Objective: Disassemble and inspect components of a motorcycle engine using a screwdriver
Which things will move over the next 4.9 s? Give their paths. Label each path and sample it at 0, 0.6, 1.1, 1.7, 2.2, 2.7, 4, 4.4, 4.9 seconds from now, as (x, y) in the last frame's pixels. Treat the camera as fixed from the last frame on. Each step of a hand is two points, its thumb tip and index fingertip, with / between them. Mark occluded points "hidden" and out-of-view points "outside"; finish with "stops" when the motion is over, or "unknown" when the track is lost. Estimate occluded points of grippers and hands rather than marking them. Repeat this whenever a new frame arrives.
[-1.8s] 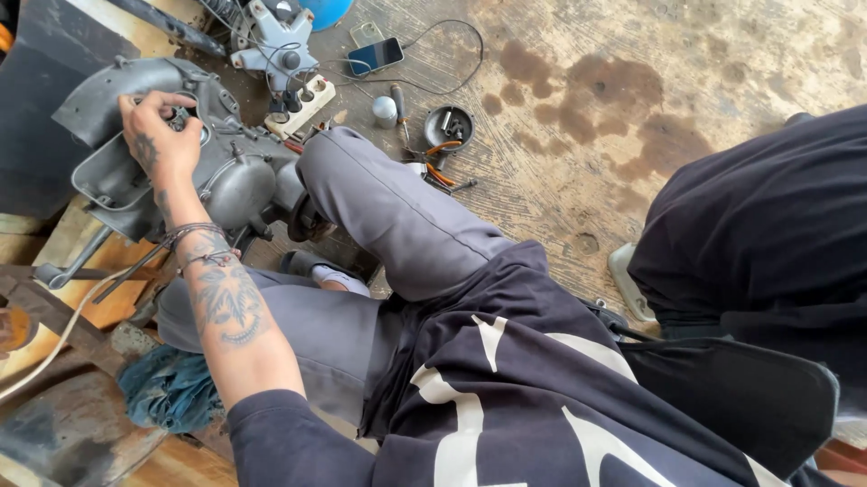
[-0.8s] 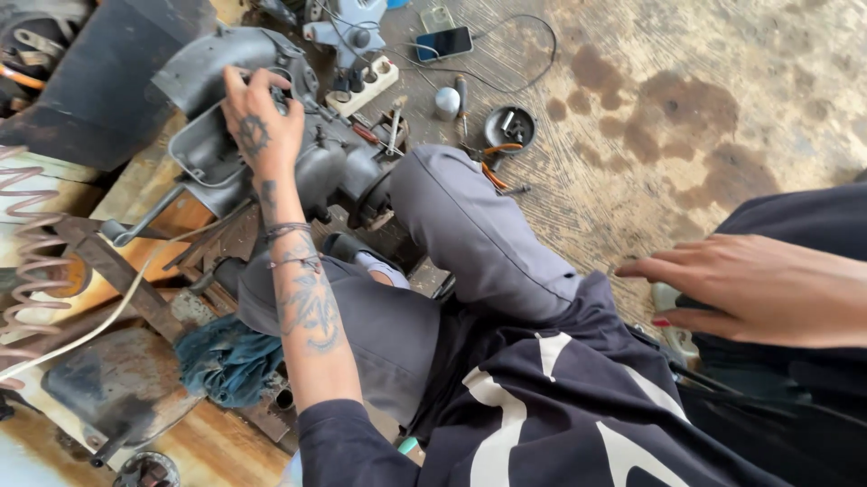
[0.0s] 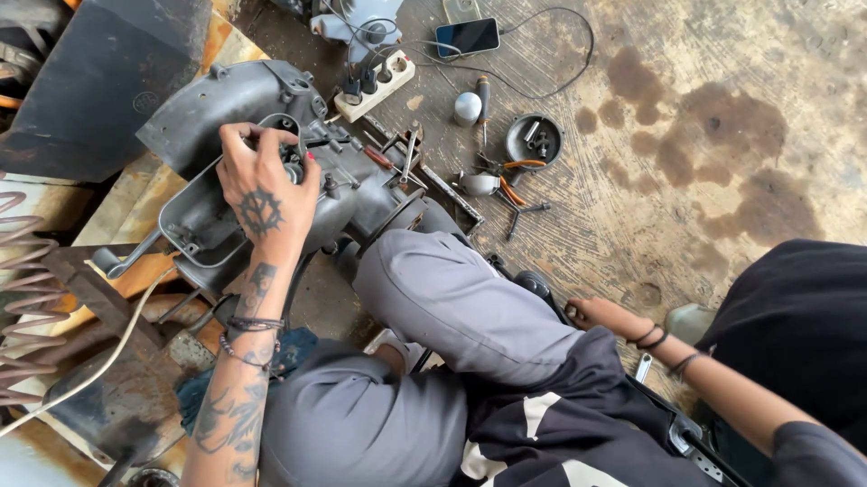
left hand: (307, 160)/(292, 148) (311, 168)/(295, 156) (310, 164)/(295, 156) (309, 158)/(292, 156) (309, 158)/(292, 156) (309, 162)/(291, 155) (558, 292)/(560, 267) (632, 377)/(630, 357) (515, 463)/(511, 455)
right hand: (573, 319)/(570, 304) (524, 267)/(518, 258) (518, 269)/(511, 272) (517, 269)/(509, 271) (518, 268)/(509, 270) (520, 272)/(514, 272) (528, 279)/(522, 260) (520, 277)/(516, 266) (515, 275)/(513, 274)

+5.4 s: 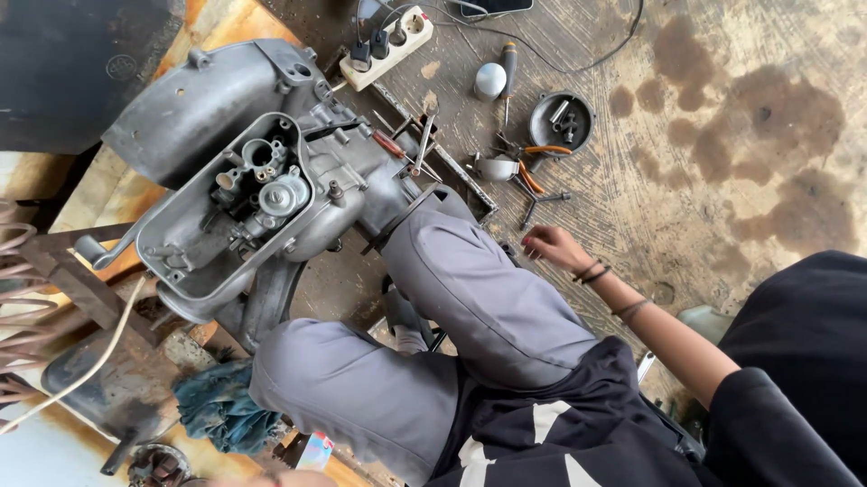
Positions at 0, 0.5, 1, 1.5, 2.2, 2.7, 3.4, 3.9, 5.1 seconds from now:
Y-shaped three-way socket wrench: (535, 199) (535, 199) (535, 199) (535, 199) (535, 199) (535, 199) (535, 199) (535, 199) (551, 186)
left hand: outside (259, 162)/(228, 138) (251, 154)/(228, 137) (255, 153)/(229, 129) (217, 156)/(212, 126) (162, 206)/(120, 164) (162, 217)/(169, 180) (182, 208)/(172, 177) (192, 198)/(176, 173)
right hand: (525, 241)/(523, 245) (532, 223)/(531, 209) (523, 209)/(529, 188) (520, 222)/(525, 197) (513, 217)/(517, 200) (516, 215)/(519, 200) (528, 235)/(532, 218) (535, 215)/(536, 210) (543, 206)/(551, 187)

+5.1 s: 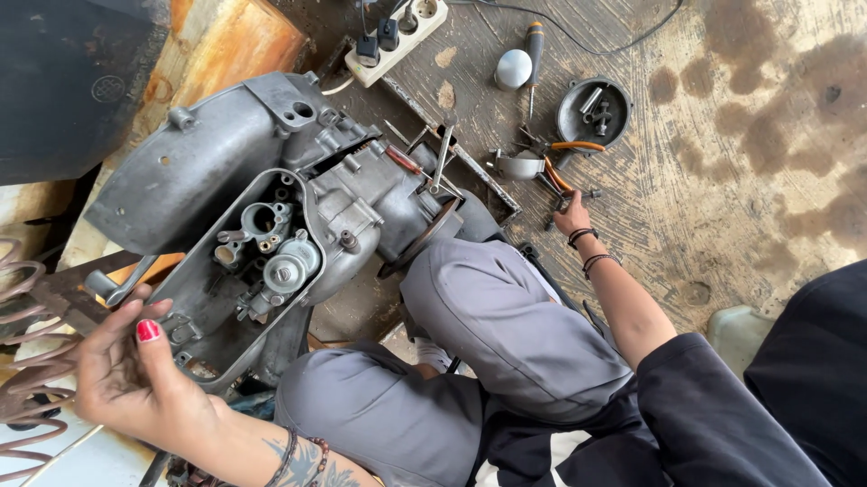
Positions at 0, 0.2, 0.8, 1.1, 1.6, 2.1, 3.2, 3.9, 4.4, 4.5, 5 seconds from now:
Y-shaped three-way socket wrench: (569, 198) (567, 202) (577, 206) (602, 202) (692, 234) (565, 343) (456, 262) (451, 274) (442, 269) (443, 250) (432, 258)
left hand: (158, 330)/(134, 309) (159, 332)/(136, 309) (155, 335)/(132, 315) (143, 341)/(119, 329) (133, 348)/(127, 344) (166, 338)/(163, 338) (148, 344)/(141, 338) (195, 470)/(187, 458) (420, 258)/(421, 248) (416, 263)/(425, 255) (422, 270)/(427, 265)
right hand: (559, 215)/(568, 193) (556, 213)/(566, 197) (558, 209)/(577, 203) (600, 191)/(594, 192) (693, 212)/(688, 205) (542, 324)/(531, 309) (443, 242)/(424, 237) (458, 249)/(418, 239) (443, 256)/(431, 250) (438, 247)/(433, 250) (421, 251)/(418, 258)

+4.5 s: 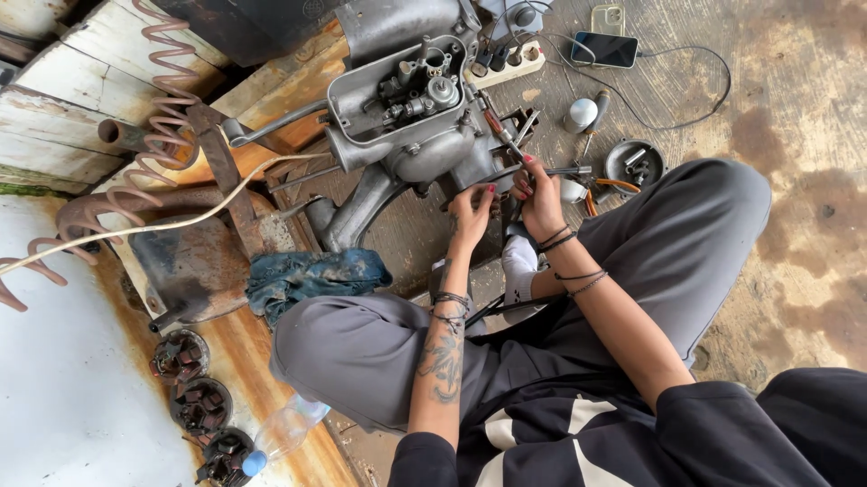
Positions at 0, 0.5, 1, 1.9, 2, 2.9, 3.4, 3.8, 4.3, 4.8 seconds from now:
Y-shaped three-way socket wrench: (526, 166) (513, 175) (509, 177) (504, 173) (504, 172) (505, 171) (499, 180) (497, 176) (503, 176) (502, 186)
left hand: (491, 187)/(498, 188) (491, 198)/(494, 201) (488, 196)/(489, 196) (482, 198)/(484, 191) (484, 187)/(482, 182) (482, 163)/(490, 204) (497, 186)/(488, 193) (496, 184)/(492, 189) (494, 184)/(501, 194) (501, 191)/(501, 202)
right hand: (527, 156)/(522, 157) (511, 158)/(507, 163) (509, 148)/(500, 150) (498, 149)/(490, 152) (496, 150)/(490, 153) (485, 159)/(494, 150) (499, 198)/(501, 165) (506, 187)/(516, 186) (538, 193)/(535, 156) (519, 190)/(522, 188)

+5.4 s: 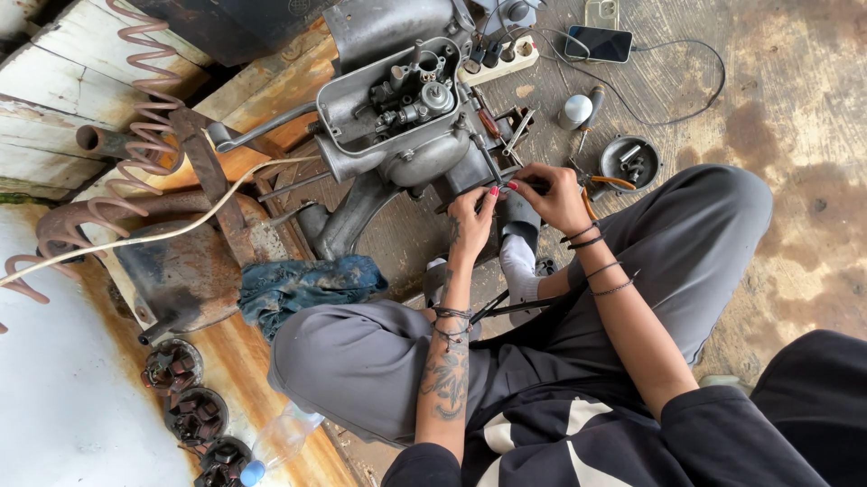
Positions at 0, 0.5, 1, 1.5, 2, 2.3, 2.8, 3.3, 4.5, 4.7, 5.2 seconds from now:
Y-shaped three-way socket wrench: (500, 184) (496, 180) (500, 177) (499, 174) (503, 168) (506, 170) (507, 176) (504, 167) (493, 184) stops
left hand: (494, 188)/(503, 199) (498, 191)/(498, 197) (485, 207)/(471, 199) (395, 111)/(366, 64) (438, 117)/(376, 34) (451, 67)/(416, 11) (609, 179)/(597, 199) (595, 166)/(561, 190) (472, 187)/(481, 219) (478, 190)/(481, 209) (486, 200)/(485, 193)
right hand: (513, 184)/(516, 184) (497, 168)/(482, 159) (499, 164)/(485, 155) (498, 159)/(486, 160) (504, 149)/(495, 155) (503, 152)/(495, 158) (504, 145)/(501, 150) (494, 156)/(499, 155) (494, 187)/(494, 172) (498, 184)/(496, 165) (487, 194)/(475, 173)

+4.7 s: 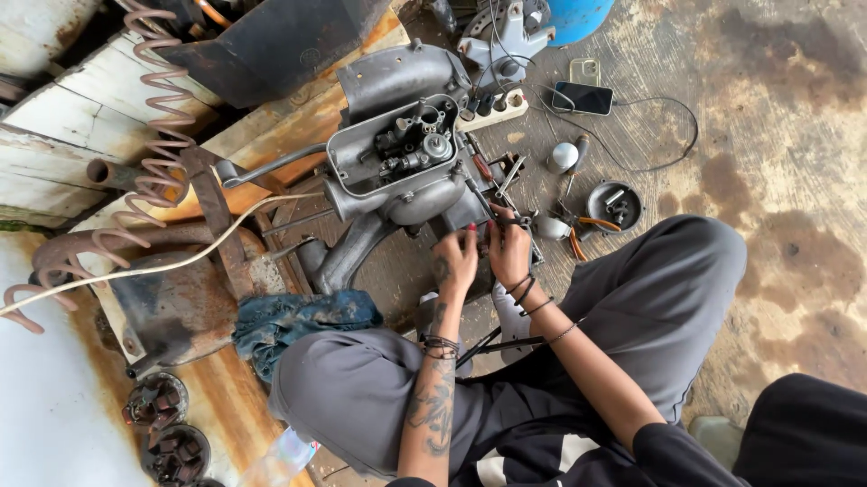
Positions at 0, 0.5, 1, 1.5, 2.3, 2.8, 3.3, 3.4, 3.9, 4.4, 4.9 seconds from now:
left hand: (472, 228)/(474, 246) (480, 238)/(478, 231) (484, 233)/(488, 228) (476, 216)/(471, 212) (483, 200)/(485, 201) (490, 199)/(480, 195) (490, 197)/(485, 193) (493, 197)/(484, 194) (490, 198)/(480, 192) (495, 202)/(484, 196) (487, 201)/(479, 194)
right hand: (491, 223)/(490, 206) (481, 232)/(471, 212) (496, 230)/(493, 218) (499, 217)/(498, 193) (511, 242)/(509, 226) (487, 250)/(489, 213) (493, 216)/(500, 209) (492, 216)/(500, 212) (494, 248)/(489, 242) (494, 227)/(502, 217) (503, 239)/(497, 235)

